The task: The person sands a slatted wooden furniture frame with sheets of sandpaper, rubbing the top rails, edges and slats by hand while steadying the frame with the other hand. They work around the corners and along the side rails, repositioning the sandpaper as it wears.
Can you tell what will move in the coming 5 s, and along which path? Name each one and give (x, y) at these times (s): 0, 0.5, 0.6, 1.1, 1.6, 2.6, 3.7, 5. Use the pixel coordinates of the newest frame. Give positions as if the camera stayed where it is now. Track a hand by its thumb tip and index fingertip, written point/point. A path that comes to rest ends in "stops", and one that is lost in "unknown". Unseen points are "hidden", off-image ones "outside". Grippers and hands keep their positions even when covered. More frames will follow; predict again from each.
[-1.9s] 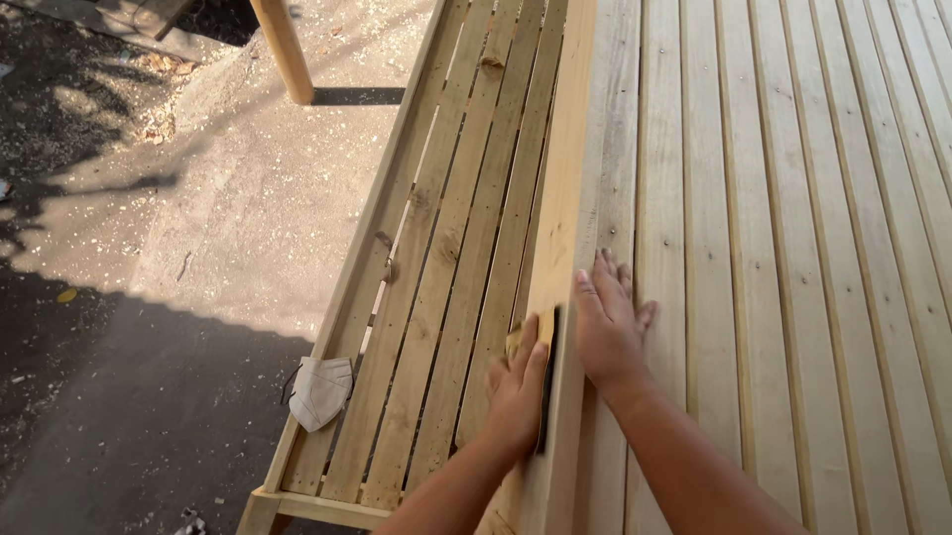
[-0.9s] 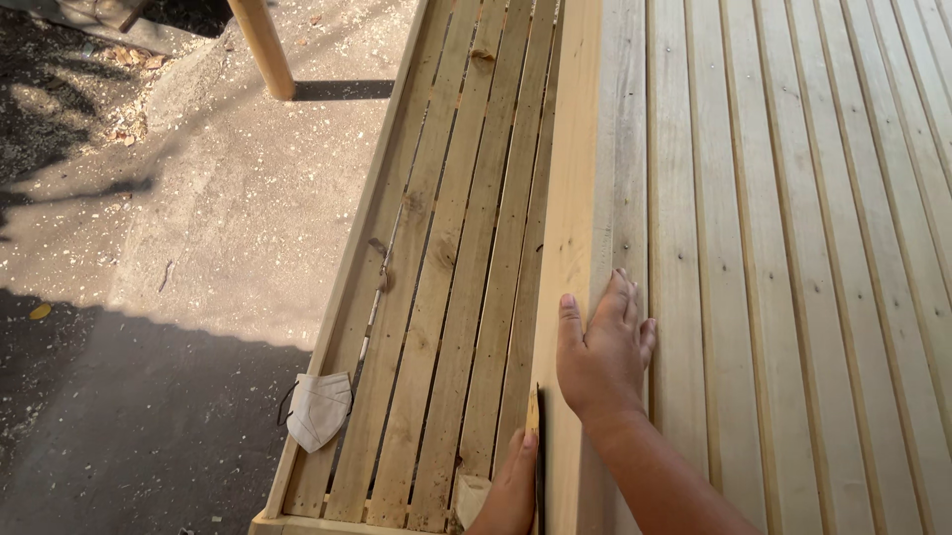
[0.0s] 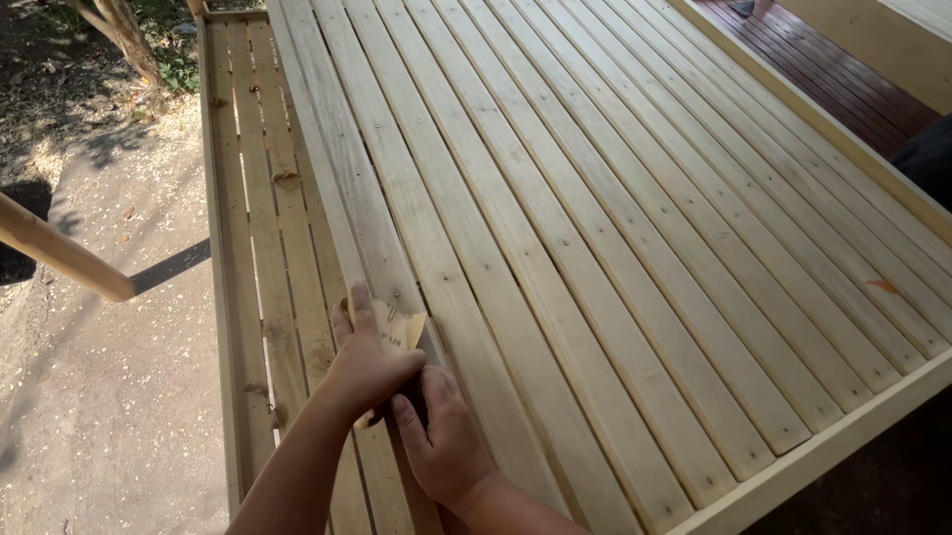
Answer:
tan-backed sandpaper sheet: (393, 342) (398, 434) (467, 486) (393, 259) (502, 485) (438, 322) (646, 451) (538, 488)
left hand: (418, 357)/(347, 283) (443, 458)/(427, 412) (520, 482)/(515, 431) (450, 265)/(432, 230) outside/(567, 480) (488, 360)/(502, 312) (681, 520)/(702, 501) outside
right hand: (400, 399)/(406, 371) (533, 358)/(539, 308) (536, 347)/(543, 299) (538, 358)/(547, 307) (536, 355)/(545, 302) (564, 346)/(554, 308) (695, 346)/(680, 321) (723, 411)/(736, 381)

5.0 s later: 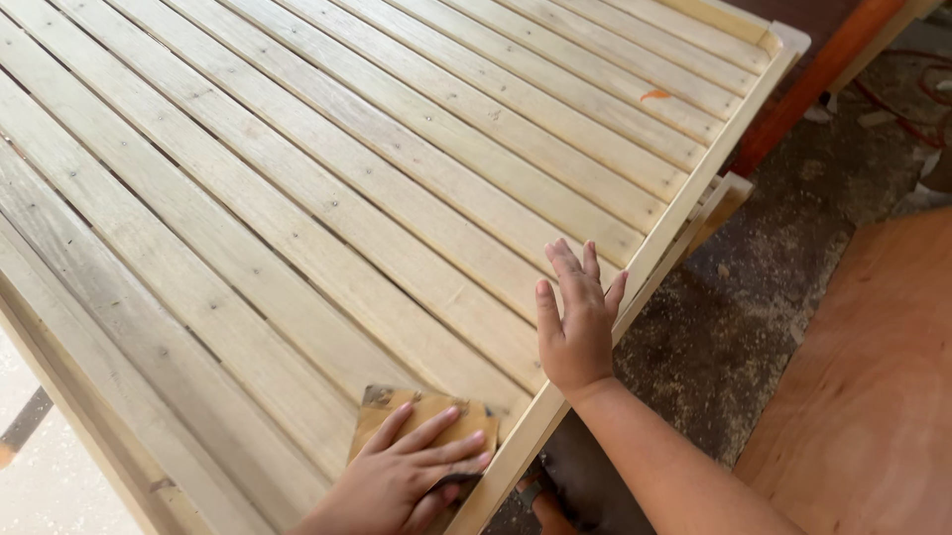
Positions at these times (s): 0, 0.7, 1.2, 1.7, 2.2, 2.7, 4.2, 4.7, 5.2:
tan-backed sandpaper sheet: (424, 434) (492, 348) (349, 385) (428, 431) (439, 383) (193, 274) (228, 397) (270, 447) (228, 278)
left hand: (454, 494)/(483, 461) (539, 398)/(561, 364) (380, 420)/(407, 399) (464, 483)/(499, 425) (466, 435)/(483, 418) (251, 240)/(232, 211) (265, 384)/(238, 374) (293, 434)/(268, 423) (231, 293)/(243, 299)
right hand: (543, 282)/(550, 247) (569, 285)/(583, 263) (557, 283)/(583, 263) (565, 280)/(587, 260) (566, 281)/(587, 261) (447, 312)/(452, 259) (339, 326)/(322, 281) (341, 324)/(325, 280) (322, 322)/(319, 261)

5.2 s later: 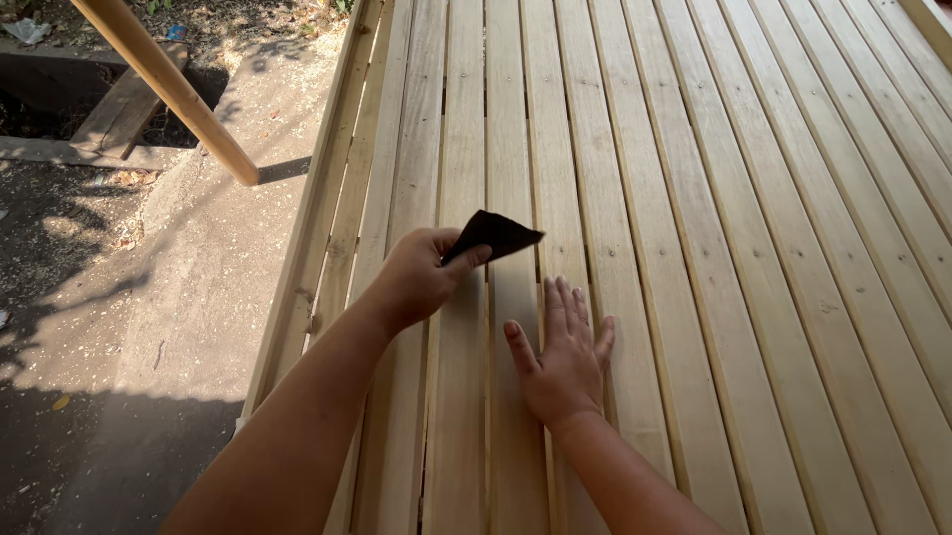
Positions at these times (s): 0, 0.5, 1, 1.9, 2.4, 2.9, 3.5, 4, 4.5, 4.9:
tan-backed sandpaper sheet: (491, 236) (486, 308) (466, 357) (464, 255) (457, 376) (456, 314) (461, 319) (462, 304) (460, 471) (466, 492)
left hand: (485, 251)/(483, 257) (363, 294)/(354, 273) (371, 333)/(359, 320) (370, 345)/(367, 340) (367, 337)/(366, 338) (364, 334)/(365, 343) (364, 332)/(366, 341) stops
right hand: (512, 326)/(552, 278) (497, 349)/(491, 326) (418, 403)/(405, 341) (422, 290)/(407, 248) (415, 437)/(390, 387) (409, 354)/(386, 316) (436, 398)/(423, 331) (416, 351)/(408, 322) outside outside

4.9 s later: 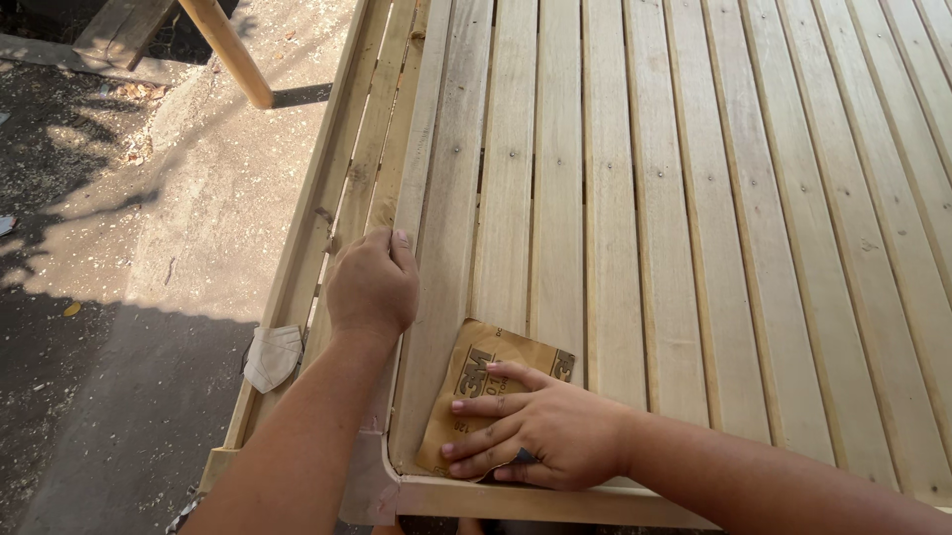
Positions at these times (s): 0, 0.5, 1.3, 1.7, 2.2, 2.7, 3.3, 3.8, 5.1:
tan-backed sandpaper sheet: (494, 394) (469, 394) (491, 397) (521, 401) (502, 399) (497, 339) (492, 344) (500, 172) (499, 409)
left hand: (396, 232)/(394, 251) (400, 234)/(397, 253) (399, 233)/(398, 248) (400, 234)/(399, 252) (400, 235)/(398, 254) (391, 240)/(397, 260) (393, 246)/(400, 259) (399, 256)/(400, 265) (534, 413)/(530, 402)
right hand: (494, 479)/(456, 482) (462, 479)/(421, 477) (486, 477)/(448, 480) (515, 482)/(479, 483) (488, 479)/(451, 480) (471, 397)/(438, 389) (440, 391)/(421, 329) (444, 181)/(447, 138) (629, 309)/(674, 269)

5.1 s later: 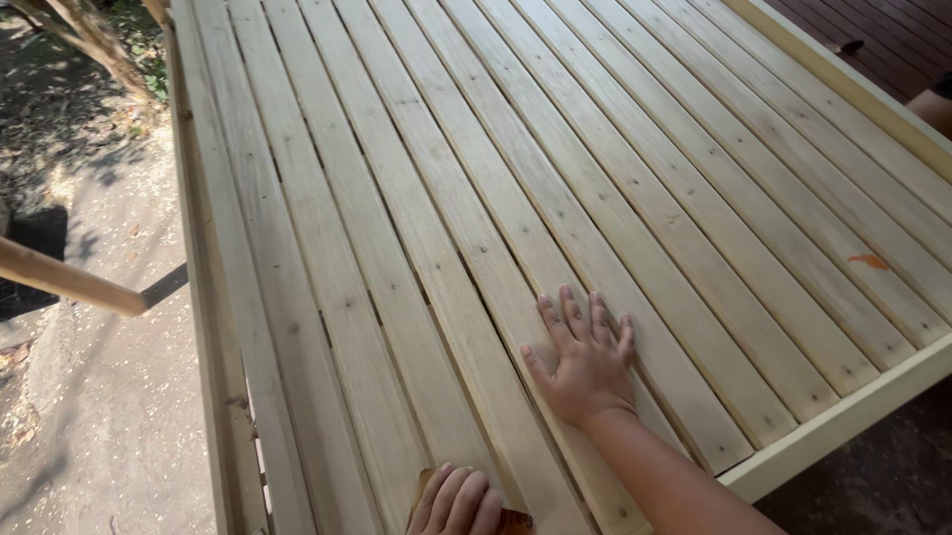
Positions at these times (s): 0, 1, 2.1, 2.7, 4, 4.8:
tan-backed sandpaper sheet: (469, 508) (396, 278) (515, 351) (511, 350) (546, 441) (525, 267)
left hand: (501, 492)/(493, 483) (450, 310)/(428, 263) (534, 400)/(569, 354) (502, 400)/(559, 358) (529, 479)/(579, 469) (539, 306)/(561, 280)
right hand: (530, 351)/(547, 296) (632, 405)/(643, 354) (637, 411)/(663, 361) (646, 408)/(661, 361) (660, 408)/(667, 373) (723, 396)/(753, 373)

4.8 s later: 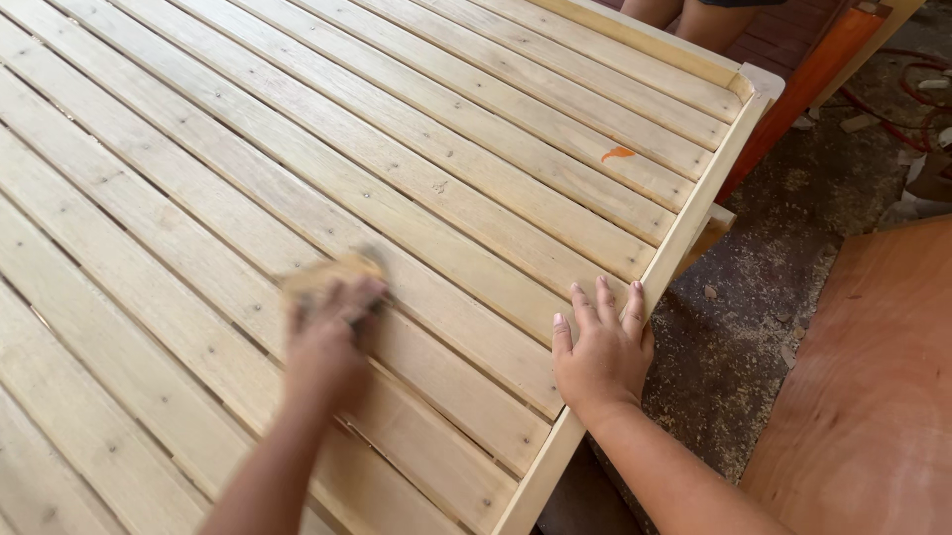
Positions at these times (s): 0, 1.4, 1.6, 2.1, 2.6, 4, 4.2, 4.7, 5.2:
tan-backed sandpaper sheet: (335, 290) (370, 230) (519, 346) (452, 255) (407, 221) (499, 371) (502, 360) (591, 201) (435, 218)
left hand: (368, 321)/(379, 285) (412, 260)/(420, 223) (539, 410)/(573, 367) (473, 295)/(495, 258) (434, 259)/(448, 219) (519, 448)/(547, 402) (526, 433)/(551, 392) (624, 255)/(640, 226) (473, 254)/(471, 204)
right hand: (560, 320)/(577, 286) (565, 316)/(585, 295) (566, 316)/(587, 293) (566, 319)/(584, 297) (562, 319)/(583, 299) (552, 315)/(588, 280) (547, 318)/(584, 274) (619, 192)/(618, 159) (507, 185)/(494, 155)

